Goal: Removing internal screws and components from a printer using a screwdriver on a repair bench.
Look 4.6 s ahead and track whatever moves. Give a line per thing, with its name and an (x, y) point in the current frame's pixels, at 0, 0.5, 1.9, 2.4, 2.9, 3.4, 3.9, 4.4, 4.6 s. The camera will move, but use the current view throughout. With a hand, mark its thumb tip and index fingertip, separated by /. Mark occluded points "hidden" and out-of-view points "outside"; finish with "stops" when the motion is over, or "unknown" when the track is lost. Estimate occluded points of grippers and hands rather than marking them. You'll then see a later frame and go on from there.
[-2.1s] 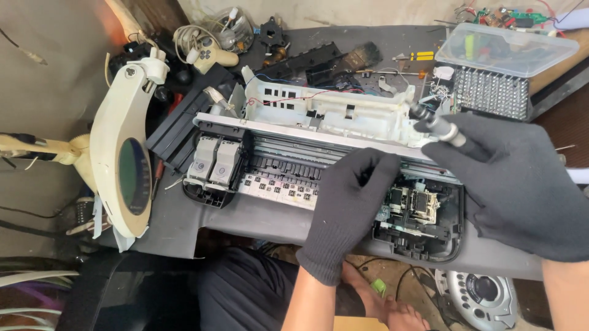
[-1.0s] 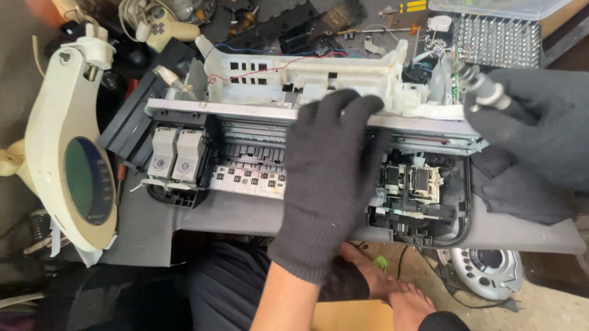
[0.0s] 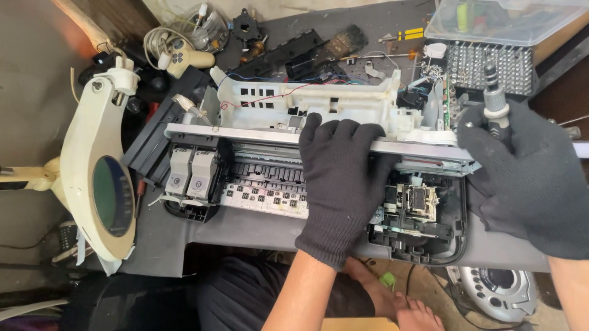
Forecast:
silver and black screwdriver: (497, 110) (523, 96) (495, 108) (493, 107) (494, 98) stops
left hand: (396, 155)/(381, 140) (400, 152)/(381, 136) (421, 119)/(437, 121) (424, 119)/(436, 114) (429, 116)/(429, 122) (425, 125)/(428, 128) (433, 119)/(427, 127) (438, 115)/(425, 125) (441, 110)/(426, 128)
right hand: (461, 121)/(470, 138) (492, 115)/(478, 126) (461, 130)/(464, 117) (472, 119)/(464, 111) (470, 106)/(472, 116) (470, 110)/(458, 108) (475, 108)/(466, 112) stops

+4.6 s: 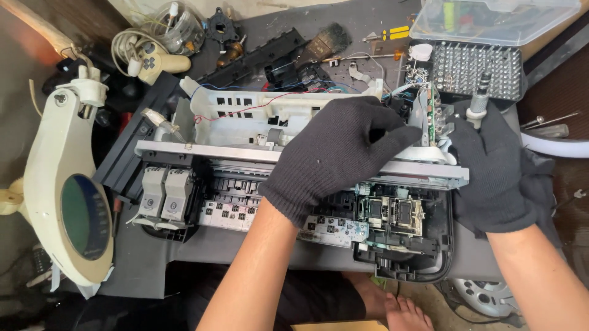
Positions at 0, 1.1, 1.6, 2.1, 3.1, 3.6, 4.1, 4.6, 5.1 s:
silver and black screwdriver: (477, 110) (346, 130) (322, 150) (315, 181) (271, 184) (241, 200) (221, 194) stops
print carriage with two grey ink cartridges: (166, 194) (199, 198) (310, 205) (314, 235) hidden hidden (353, 212) stops
left hand: (419, 133)/(406, 148) (201, 204)/(177, 202) (303, 240)/(280, 220) (249, 259)/(263, 227) (177, 234)/(180, 251) (140, 199)/(143, 197) (150, 179)/(152, 163) (155, 176)/(158, 162) (159, 172)/(159, 163)
right hand: (461, 119)/(452, 121) (359, 147)/(380, 146) (330, 164)/(334, 143) (310, 191)/(305, 177) (262, 197)/(268, 189) (232, 218)/(258, 216) (216, 216)/(225, 192) (218, 211)/(232, 192) (219, 210)/(235, 207)

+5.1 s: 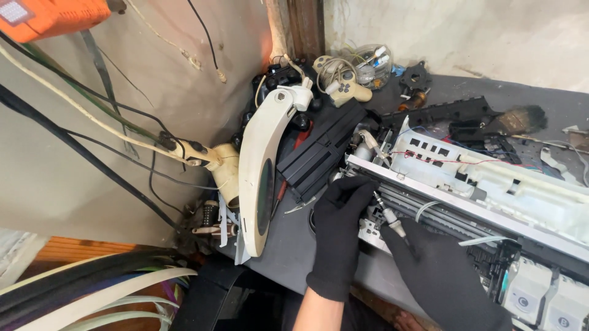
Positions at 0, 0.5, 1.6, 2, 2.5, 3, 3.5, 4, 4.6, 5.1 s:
silver and black screwdriver: (394, 222) (395, 220) (393, 219) (386, 214) (384, 208) (381, 210) (379, 215) (379, 216) (375, 217) (377, 213)
left hand: (373, 188)/(370, 179) (377, 189)/(380, 181) (377, 195)/(370, 176) (377, 189)/(372, 173) (369, 188)/(374, 173) (364, 187)/(368, 173) (370, 188)/(375, 179) (369, 183)/(380, 192) (365, 182)/(379, 187) (365, 182)/(381, 182)
right hand: (386, 236)/(396, 237) (387, 233)/(397, 236) (383, 223)/(399, 269) (379, 213)/(390, 270) (378, 206)/(386, 276) (372, 206)/(381, 272) (374, 213)/(385, 278) (375, 213)/(384, 279) (371, 216)/(382, 276) (372, 213)/(393, 258)

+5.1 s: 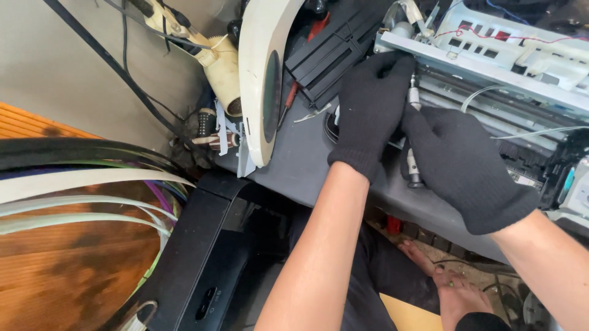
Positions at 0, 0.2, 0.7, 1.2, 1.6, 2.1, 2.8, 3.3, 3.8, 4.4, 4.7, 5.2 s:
silver and black screwdriver: (414, 104) (415, 103) (415, 104) (416, 111) (422, 111) (433, 104) (436, 109) (432, 111) (431, 109) (426, 111) stops
left hand: (404, 60)/(421, 68) (405, 60)/(418, 75) (421, 58)/(416, 60) (422, 53)/(414, 59) (413, 61)/(405, 63) (406, 58)/(404, 66) (424, 60)/(423, 61) (418, 68)/(423, 63) (406, 68)/(411, 58) (403, 76)/(408, 51) (398, 77)/(402, 58) (404, 71)/(410, 56)
right hand: (407, 106)/(429, 158) (407, 106)/(425, 157) (413, 107)/(418, 148) (415, 108)/(412, 148) (418, 118)/(413, 154) (429, 111)/(418, 147) (422, 117)/(429, 164) (416, 119)/(444, 179) (416, 116)/(441, 171) (414, 120)/(439, 168) (413, 122)/(439, 165) (422, 119)/(432, 162)

